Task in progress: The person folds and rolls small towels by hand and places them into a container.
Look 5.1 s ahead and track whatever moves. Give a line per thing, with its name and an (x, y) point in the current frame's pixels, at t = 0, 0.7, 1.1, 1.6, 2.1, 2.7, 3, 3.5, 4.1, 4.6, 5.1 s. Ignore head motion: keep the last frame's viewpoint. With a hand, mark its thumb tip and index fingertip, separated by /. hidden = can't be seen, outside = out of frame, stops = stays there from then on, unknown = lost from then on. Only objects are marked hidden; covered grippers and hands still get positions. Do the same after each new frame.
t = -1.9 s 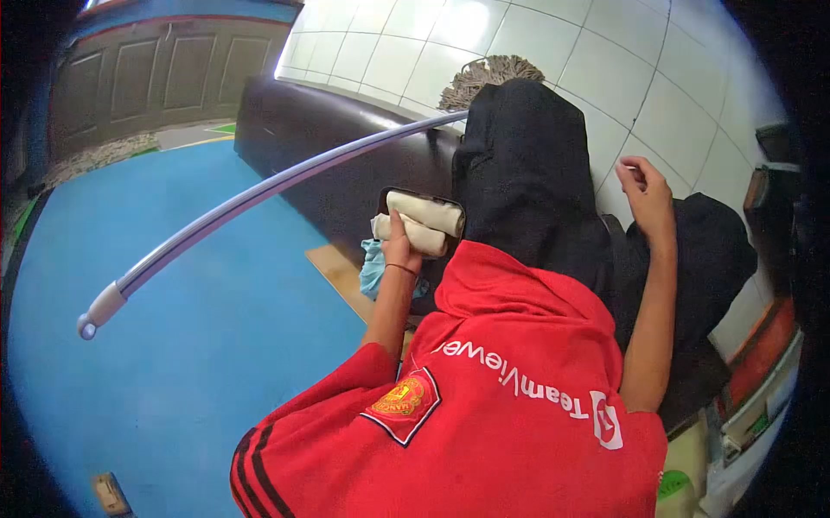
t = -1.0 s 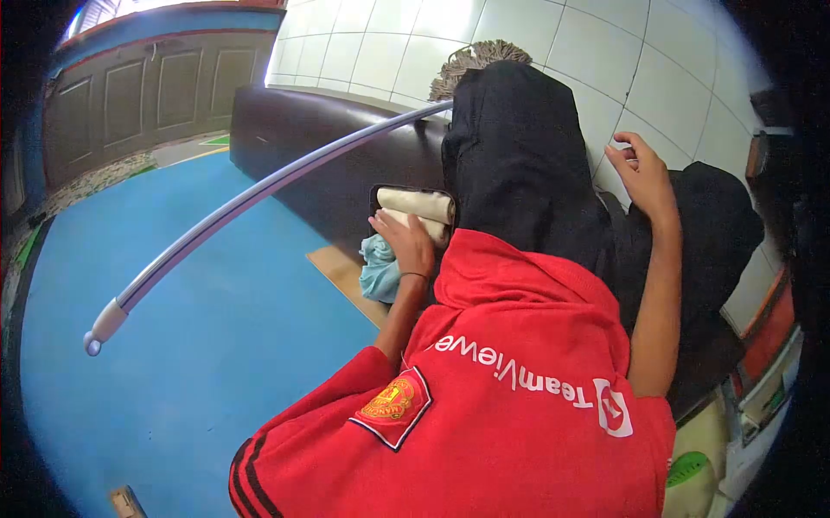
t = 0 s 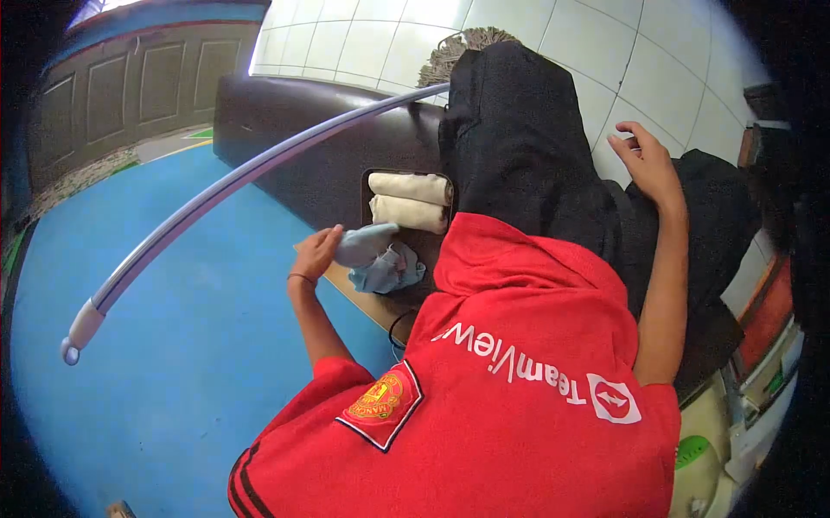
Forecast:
light blue small towel: (363, 243) (633, 82) (712, 118) (628, 71) (661, 133) (663, 128) (660, 110) (623, 108) (684, 115) (672, 107) (678, 112)
left hand: (341, 228)/(339, 241) (578, 66)/(595, 72) (617, 104)/(617, 78) (616, 93)/(625, 81) (621, 105)/(637, 95) (638, 141)/(635, 123) (616, 98)/(614, 88) (572, 61)/(574, 50) (582, 68)/(581, 53) (579, 55)/(574, 49) (576, 55)/(567, 51)
right hand: (612, 138)/(621, 129) (657, 110)/(617, 98) (725, 154)/(721, 127) (662, 130)/(676, 105) (647, 142)/(645, 113) (650, 122)/(659, 121) (658, 117)/(663, 112) (620, 154)/(623, 148) (742, 142)/(740, 132) (738, 134)/(728, 132) (736, 138)/(744, 135)

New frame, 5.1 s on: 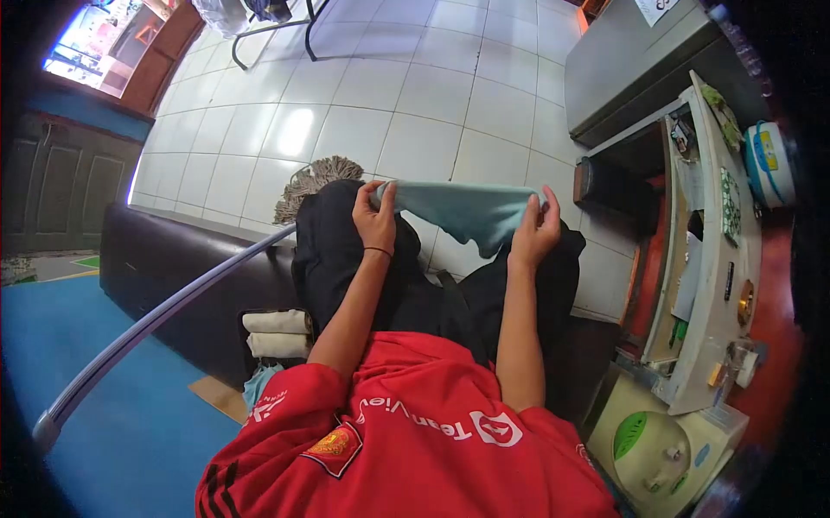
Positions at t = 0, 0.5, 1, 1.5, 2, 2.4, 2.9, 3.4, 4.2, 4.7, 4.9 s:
light blue small towel: (464, 211) (453, 200) (445, 212) (459, 213) (449, 220) (433, 232) (439, 227) (437, 234) (434, 222) (440, 227) (436, 229)
left hand: (391, 186)/(385, 184) (392, 186)/(375, 179) (410, 198)/(403, 190) (414, 204)/(407, 199) (438, 214)/(432, 201) (434, 211)/(426, 200) (435, 211)/(429, 199) (440, 214)/(437, 202) (431, 212)/(431, 203) stops
right hand: (534, 197)/(544, 189) (517, 195)/(530, 184) (495, 198)/(505, 187) (500, 193)/(501, 197) (473, 199)/(473, 198) (443, 217)/(445, 205) (447, 215)/(448, 206) (452, 209)/(453, 209) (448, 221)/(446, 210) (443, 240)/(443, 229) (441, 241)/(443, 232)

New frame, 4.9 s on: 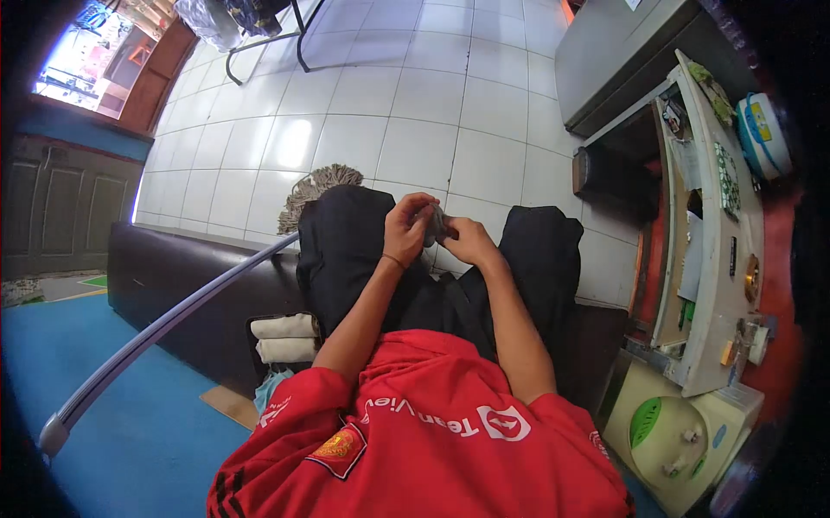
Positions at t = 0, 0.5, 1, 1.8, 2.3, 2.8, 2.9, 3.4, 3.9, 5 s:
light blue small towel: (434, 225) (425, 226) (421, 223) (422, 217) (423, 213) (431, 207) (437, 204) (437, 202) (428, 202) (448, 208)
left hand: (430, 209)/(431, 200) (411, 198)/(411, 192) (400, 195)/(397, 188) (392, 193)/(387, 187) (390, 193)/(385, 187) (395, 194)/(388, 185) (394, 194)/(389, 186) (396, 196)/(395, 188) (389, 193)/(386, 185) (408, 192)/(409, 189)
right hand: (441, 237)/(443, 228) (433, 247)/(443, 236) (433, 246)/(444, 239) (446, 234)/(452, 220) (458, 218)/(458, 211) (467, 207)/(469, 197) (471, 197)/(474, 187) (470, 199)/(473, 189) (467, 202)/(472, 195) (476, 186)/(472, 190)

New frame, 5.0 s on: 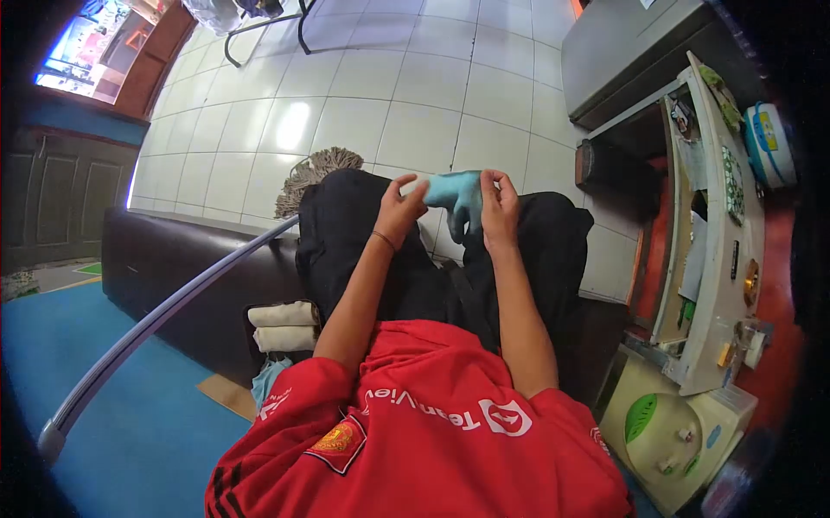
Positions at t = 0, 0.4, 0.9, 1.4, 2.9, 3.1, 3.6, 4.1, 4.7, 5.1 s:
light blue small towel: (455, 196) (448, 185) (443, 194) (475, 201) (450, 191) (464, 190) (458, 192) (468, 200) (444, 197) (459, 198)
left hand: (415, 178)/(414, 174) (419, 186)/(405, 166) (412, 180)/(400, 160) (457, 215)/(446, 183) (430, 189)/(418, 167) (441, 199)/(426, 169) (427, 190)/(413, 168) (441, 197)/(420, 164) (421, 191)/(416, 169) (442, 203)/(433, 176)
right hand: (486, 174)/(481, 179) (487, 176)/(490, 177) (485, 176)/(487, 178) (506, 175)/(499, 174) (486, 178)/(489, 171) (505, 176)/(508, 169) (495, 177)/(504, 166) (507, 179)/(513, 175) (441, 203)/(448, 180) (464, 193)/(465, 180)

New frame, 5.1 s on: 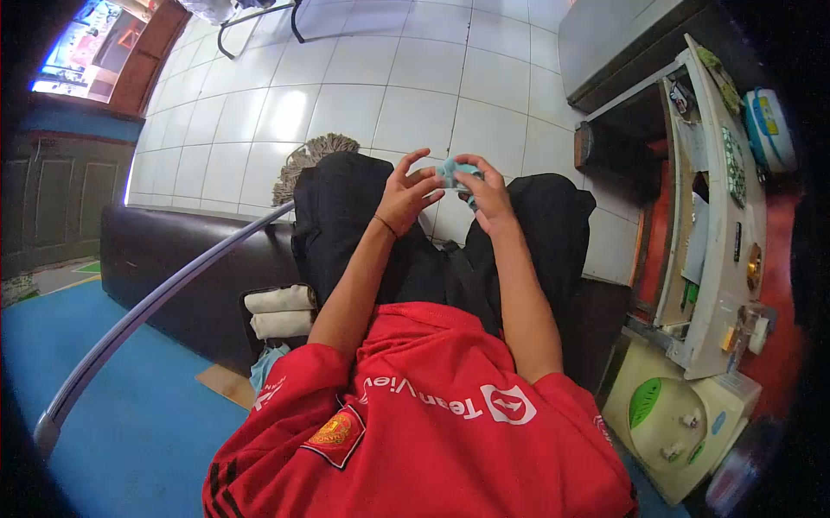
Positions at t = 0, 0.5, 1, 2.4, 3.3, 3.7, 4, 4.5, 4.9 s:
light blue small towel: (455, 175) (452, 172) (450, 175) (450, 169) (445, 168) (453, 173) (445, 165) (434, 171) (442, 171)
left hand: (438, 180)/(429, 154) (437, 180)/(437, 160) (434, 170)/(432, 164) (409, 158)/(404, 153) (403, 157)/(400, 152) (411, 159)/(408, 155) (405, 157)/(403, 152) (394, 154)/(392, 148) (396, 156)/(394, 150)
right hand: (460, 170)/(462, 157) (454, 169)/(451, 164) (455, 168)/(450, 170) (488, 174)/(482, 163) (485, 169)/(483, 157) (496, 166)/(496, 157) (486, 168)/(482, 154) (474, 165)/(482, 161) (488, 153)/(487, 158)

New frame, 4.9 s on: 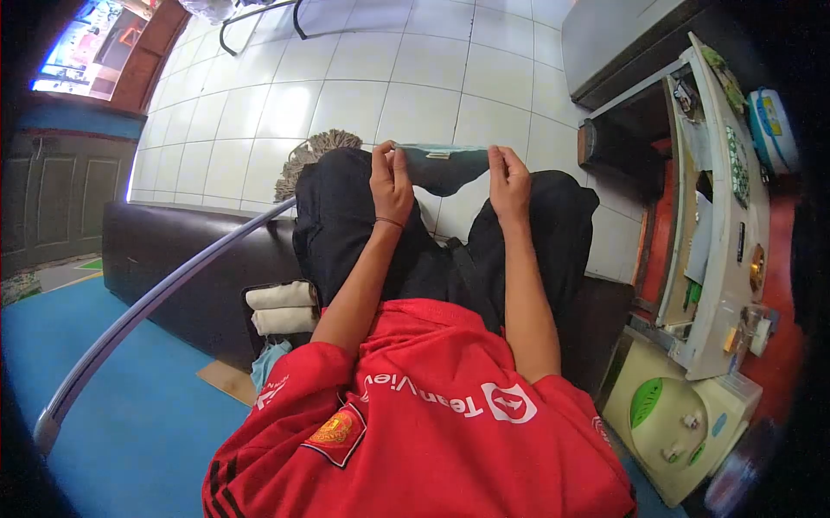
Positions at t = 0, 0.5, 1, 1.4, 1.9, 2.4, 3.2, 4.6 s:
light blue small towel: (444, 167) (443, 168) (445, 187) (441, 172) (457, 171) (455, 184) (455, 180) (453, 174)
left hand: (398, 152)/(396, 146) (398, 153)/(392, 144) (403, 151)/(399, 144) (416, 165)/(406, 140) (422, 165)/(423, 161) (429, 168)/(411, 138) (421, 165)/(418, 152) (416, 167)/(404, 150)
right hand: (490, 150)/(489, 155) (493, 149)/(488, 158) (458, 180)/(474, 165) (472, 180)/(470, 176) (486, 159)/(488, 159) (478, 172)/(492, 156) (480, 171)/(486, 149) (483, 174)/(490, 157)

